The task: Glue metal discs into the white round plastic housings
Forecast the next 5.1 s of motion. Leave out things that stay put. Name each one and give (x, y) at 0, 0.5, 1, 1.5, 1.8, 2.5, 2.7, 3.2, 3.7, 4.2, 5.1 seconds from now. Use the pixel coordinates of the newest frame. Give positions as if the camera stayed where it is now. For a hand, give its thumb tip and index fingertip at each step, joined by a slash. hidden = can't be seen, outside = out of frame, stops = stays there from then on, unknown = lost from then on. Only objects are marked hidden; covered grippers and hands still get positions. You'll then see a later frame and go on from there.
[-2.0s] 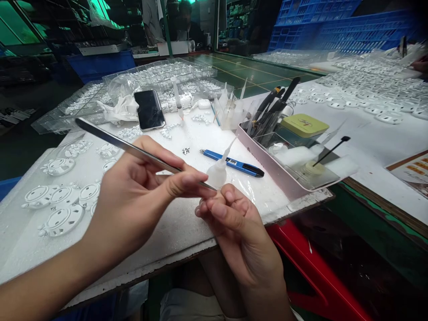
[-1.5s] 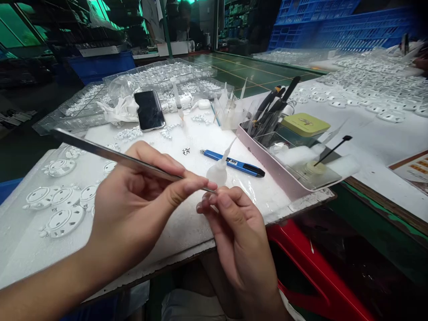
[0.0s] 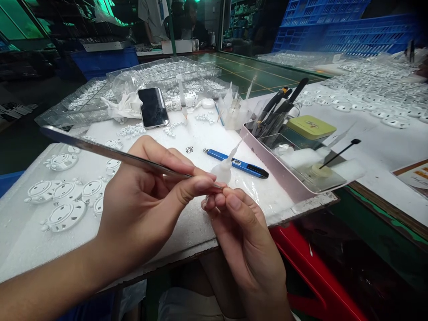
long metal tweezers: (137, 161) (145, 161) (150, 160) (136, 161) (147, 161) (164, 169) (156, 167) (145, 161) (144, 165) (142, 167) (136, 167)
left hand: (217, 179)/(188, 173) (216, 180)/(189, 174) (217, 179)/(190, 174) (223, 189)/(197, 180) (215, 182)/(190, 175) (225, 196)/(204, 183) (218, 196)/(203, 186) (215, 181)/(192, 174) (218, 185)/(190, 172) (222, 190)/(193, 175) (223, 189)/(190, 172)
right hand: (226, 194)/(229, 199) (230, 195)/(232, 208) (235, 196)/(238, 212) (230, 196)/(231, 211) (225, 204)/(226, 221) (242, 187)/(226, 195) (230, 192)/(227, 213) (246, 182)/(249, 208) (225, 200)/(246, 210) (226, 197)/(247, 212) (228, 200)/(246, 209)

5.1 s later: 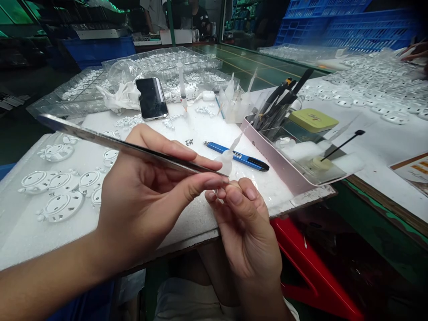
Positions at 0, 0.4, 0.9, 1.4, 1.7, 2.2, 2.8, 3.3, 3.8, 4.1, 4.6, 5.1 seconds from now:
long metal tweezers: (137, 151) (126, 148) (135, 154) (113, 149) (135, 158) (146, 167) (165, 161) (159, 149) (149, 151) (144, 152) (154, 148) (156, 149)
left hand: (227, 176)/(194, 157) (215, 171)/(188, 150) (224, 180)/(190, 162) (211, 167)/(176, 145) (219, 178)/(193, 154) (231, 195)/(204, 158) (227, 188)/(206, 151) (215, 165)/(188, 153) (222, 174)/(194, 161) (222, 179)/(196, 164) (220, 176)/(196, 160) (218, 173)/(190, 157)
right hand: (231, 190)/(249, 199) (232, 189)/(249, 198) (228, 190)/(246, 195) (256, 188)/(264, 190) (271, 195)/(268, 198) (267, 206)/(268, 202) (267, 211)/(269, 208) (227, 195)/(259, 199) (228, 192)/(255, 200) (226, 193)/(256, 202) (226, 198)/(255, 202) (232, 195)/(258, 204)

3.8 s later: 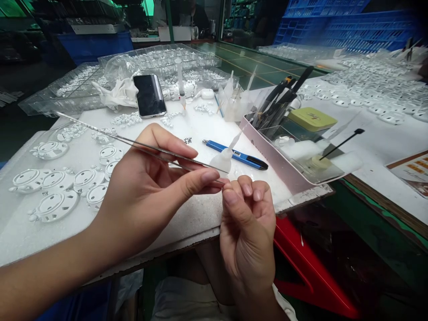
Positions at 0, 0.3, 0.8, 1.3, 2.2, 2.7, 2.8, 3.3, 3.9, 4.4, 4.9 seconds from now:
long metal tweezers: (146, 148) (140, 149) (151, 145) (153, 146) (152, 146) (130, 153) (131, 150) (136, 151) (142, 144) (128, 145) (141, 154)
left hand: (222, 172)/(193, 159) (221, 177)/(195, 162) (219, 175)/(194, 158) (217, 171)/(188, 155) (221, 172)/(192, 160) (227, 181)/(194, 161) (227, 181)/(197, 159) (221, 183)/(193, 166) (215, 179)/(191, 157) (213, 176)/(186, 156) (216, 181)/(188, 167)
right hand: (227, 190)/(254, 199) (225, 192)/(255, 201) (225, 197)/(254, 200) (232, 194)/(258, 203) (231, 193)/(255, 207) (230, 197)/(256, 207) (231, 199)/(254, 203) (232, 197)/(258, 206) (230, 198)/(250, 198) (245, 190)/(253, 195) (228, 193)/(253, 192)

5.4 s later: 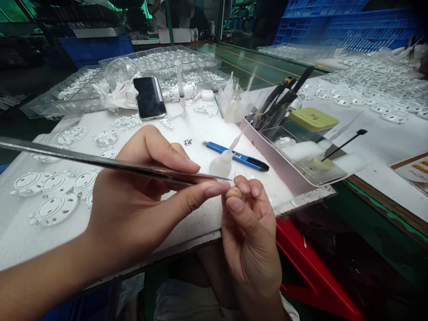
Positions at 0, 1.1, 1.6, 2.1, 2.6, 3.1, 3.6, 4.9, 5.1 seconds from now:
long metal tweezers: (120, 166) (119, 174) (121, 164) (139, 161) (171, 162) (155, 174) (151, 155) (154, 176) (152, 178)
left hand: (222, 191)/(190, 179) (233, 191)/(205, 193) (227, 194)/(193, 178) (227, 198)/(200, 175) (217, 186)/(194, 166) (225, 207)/(204, 189) (216, 180)/(189, 164) (229, 204)/(200, 185) (231, 208)/(201, 192)
right hand: (229, 196)/(255, 194) (227, 199)/(250, 191) (232, 204)/(251, 192) (233, 211)/(249, 197) (228, 214)/(244, 198) (222, 202)/(250, 208) (275, 178)/(265, 199) (247, 198)/(250, 203) (250, 199)/(256, 207)

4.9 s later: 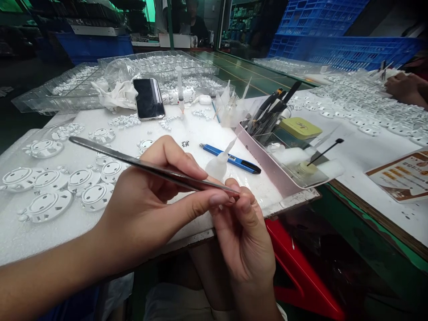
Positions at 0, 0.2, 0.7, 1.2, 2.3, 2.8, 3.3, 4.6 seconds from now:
long metal tweezers: (157, 171) (155, 173) (145, 182) (138, 174) (139, 180) (129, 218) hidden (137, 207)
left hand: (225, 200)/(201, 181) (227, 203)/(201, 187) (229, 203)/(200, 194) (222, 195)/(195, 186) (223, 200)/(206, 195) (226, 213)/(228, 218) unknown
right hand: (241, 195)/(244, 201) (244, 196)/(249, 204) (243, 199)/(250, 209) (241, 199)/(247, 209) (236, 200)/(243, 205) (238, 200)/(239, 202) (247, 206)/(246, 207) (247, 196)/(250, 198)

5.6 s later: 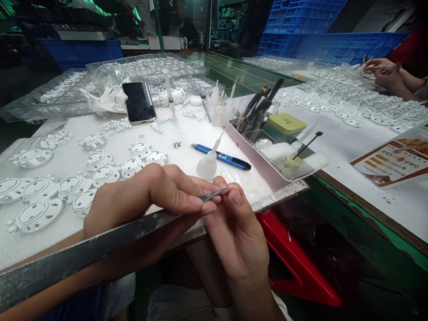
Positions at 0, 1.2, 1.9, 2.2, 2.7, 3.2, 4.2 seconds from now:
long metal tweezers: hidden (108, 221) (111, 218) (115, 217) hidden hidden (133, 251)
left hand: (182, 219)/(219, 212) (199, 200)/(200, 204) (200, 202)/(204, 204) (198, 206)/(204, 207) (190, 211)/(220, 211) unknown
right hand: (232, 190)/(235, 196) (228, 188)/(227, 192) (225, 193)/(225, 196) (227, 193)/(226, 197) (227, 198)/(224, 187) (223, 197)/(234, 186) (223, 196)/(241, 203)

